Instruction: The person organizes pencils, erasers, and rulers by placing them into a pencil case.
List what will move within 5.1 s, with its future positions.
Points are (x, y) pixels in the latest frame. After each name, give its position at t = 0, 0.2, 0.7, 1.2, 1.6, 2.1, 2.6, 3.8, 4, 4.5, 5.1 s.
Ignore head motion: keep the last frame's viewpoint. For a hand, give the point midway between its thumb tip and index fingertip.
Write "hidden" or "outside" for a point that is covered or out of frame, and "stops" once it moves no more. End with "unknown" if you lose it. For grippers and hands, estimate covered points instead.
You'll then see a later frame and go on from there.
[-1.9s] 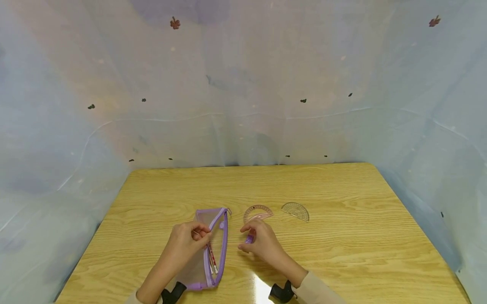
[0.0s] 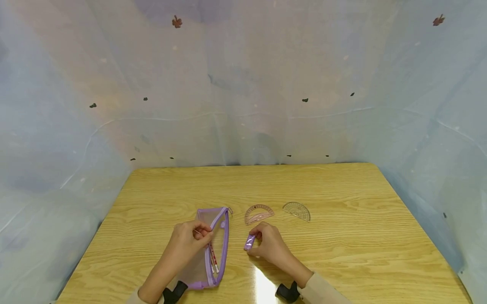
purple eraser: (250, 242) (250, 242) (249, 241) (245, 240) (240, 239) (234, 241) (228, 244) (221, 245) stops
right hand: (245, 246) (245, 246) (244, 245) (241, 243) (237, 242) (230, 244) (224, 246) (216, 248) (216, 248) (217, 246) (221, 245)

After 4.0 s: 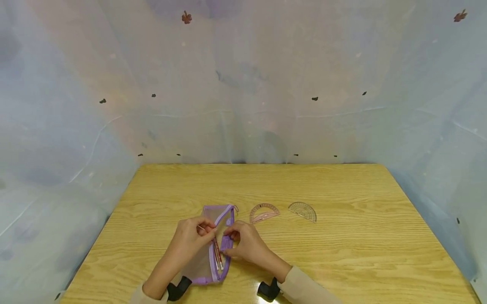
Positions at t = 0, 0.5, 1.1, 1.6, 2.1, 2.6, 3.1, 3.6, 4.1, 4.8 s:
right hand: (221, 246) (221, 244) (225, 243) (229, 241) (237, 237) (243, 234) (250, 230) (256, 224) (260, 219) (263, 213)

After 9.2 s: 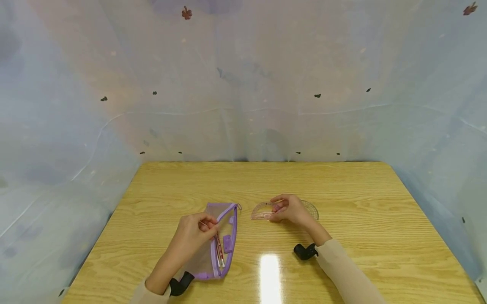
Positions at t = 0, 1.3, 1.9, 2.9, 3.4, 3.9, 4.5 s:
pink transparent protractor: (266, 211) (264, 213) (263, 215) (250, 219) (246, 220) (242, 220) (237, 222)
right hand: (268, 210) (271, 210) (271, 213) (257, 218) (253, 219) (249, 219) (243, 221)

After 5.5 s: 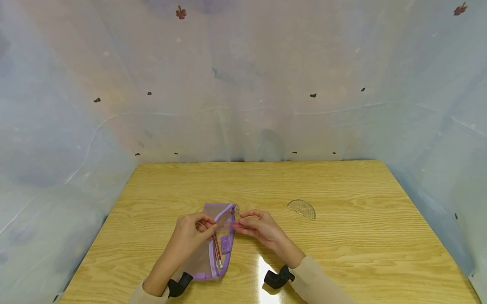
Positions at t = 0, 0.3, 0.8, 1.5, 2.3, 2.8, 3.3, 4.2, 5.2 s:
pink transparent protractor: (229, 221) (228, 221) (226, 222) (225, 223) (225, 224) (224, 225) (223, 227) stops
right hand: (237, 220) (235, 222) (234, 223) (232, 224) (228, 226) (226, 225) (223, 229) (223, 226) (234, 221)

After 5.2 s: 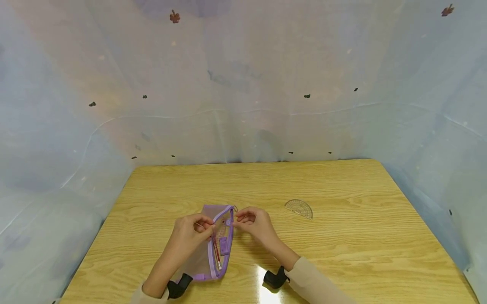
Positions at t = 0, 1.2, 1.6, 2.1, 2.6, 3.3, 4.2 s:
right hand: (231, 222) (254, 215) (262, 214) (271, 213) (281, 211) (294, 206) (297, 207)

